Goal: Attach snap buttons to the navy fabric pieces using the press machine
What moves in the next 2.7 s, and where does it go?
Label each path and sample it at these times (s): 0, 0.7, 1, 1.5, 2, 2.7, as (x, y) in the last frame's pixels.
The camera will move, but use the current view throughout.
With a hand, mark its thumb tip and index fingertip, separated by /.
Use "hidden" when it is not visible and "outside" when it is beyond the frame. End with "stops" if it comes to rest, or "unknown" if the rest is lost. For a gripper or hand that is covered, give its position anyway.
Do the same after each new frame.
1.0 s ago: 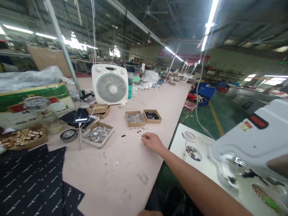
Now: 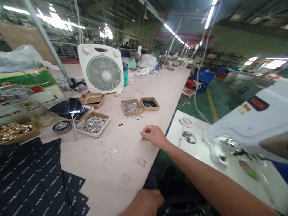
navy patterned fabric piece: (180, 207) outside outside outside outside outside
small black snap button: (141, 133) outside outside outside outside hidden
right hand: (142, 134)/(143, 136) outside outside outside outside outside

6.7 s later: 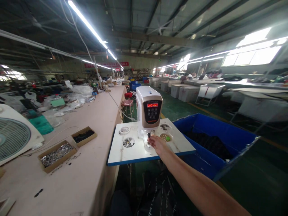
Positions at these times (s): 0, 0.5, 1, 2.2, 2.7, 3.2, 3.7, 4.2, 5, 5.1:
navy patterned fabric piece: hidden hidden (154, 191) (158, 180) (153, 163) (152, 162) (151, 162) (149, 159) stops
right hand: (150, 136)/(152, 136) (152, 135)/(152, 136) (150, 176)/(145, 157) (154, 157)/(155, 159) (151, 141)/(151, 141) (150, 139)/(150, 139) stops

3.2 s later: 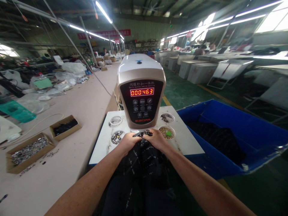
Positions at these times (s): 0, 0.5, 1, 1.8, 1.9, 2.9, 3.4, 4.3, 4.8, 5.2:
navy patterned fabric piece: (143, 168) (142, 166) (139, 162) (140, 162) (140, 162) hidden hidden hidden hidden hidden

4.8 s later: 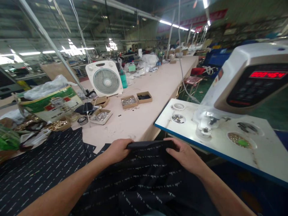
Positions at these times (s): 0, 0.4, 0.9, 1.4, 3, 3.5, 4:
navy patterned fabric piece: (140, 174) (132, 179) (127, 176) (130, 179) hidden hidden (123, 164)
left hand: (129, 148)/(134, 146) (136, 149)/(141, 148) (138, 162)/(139, 162) (142, 165)/(144, 162) unknown
right hand: (167, 148)/(163, 139) (145, 161)/(144, 158) (149, 154)/(150, 156) (148, 153)/(148, 155) unknown

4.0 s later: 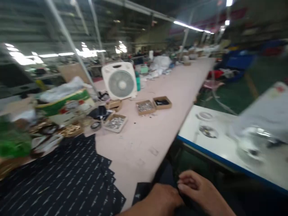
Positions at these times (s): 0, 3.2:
navy patterned fabric piece: (146, 193) outside
right hand: (185, 194)/(183, 188) outside

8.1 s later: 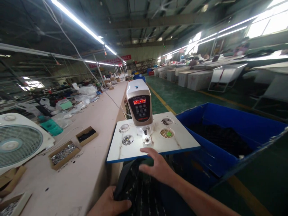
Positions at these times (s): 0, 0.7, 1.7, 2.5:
navy patterned fabric piece: hidden (143, 185) (148, 163) (147, 164)
right hand: (142, 164)/(141, 151) (148, 164)/(151, 166) (147, 134)/(148, 137) (147, 135)/(148, 138)

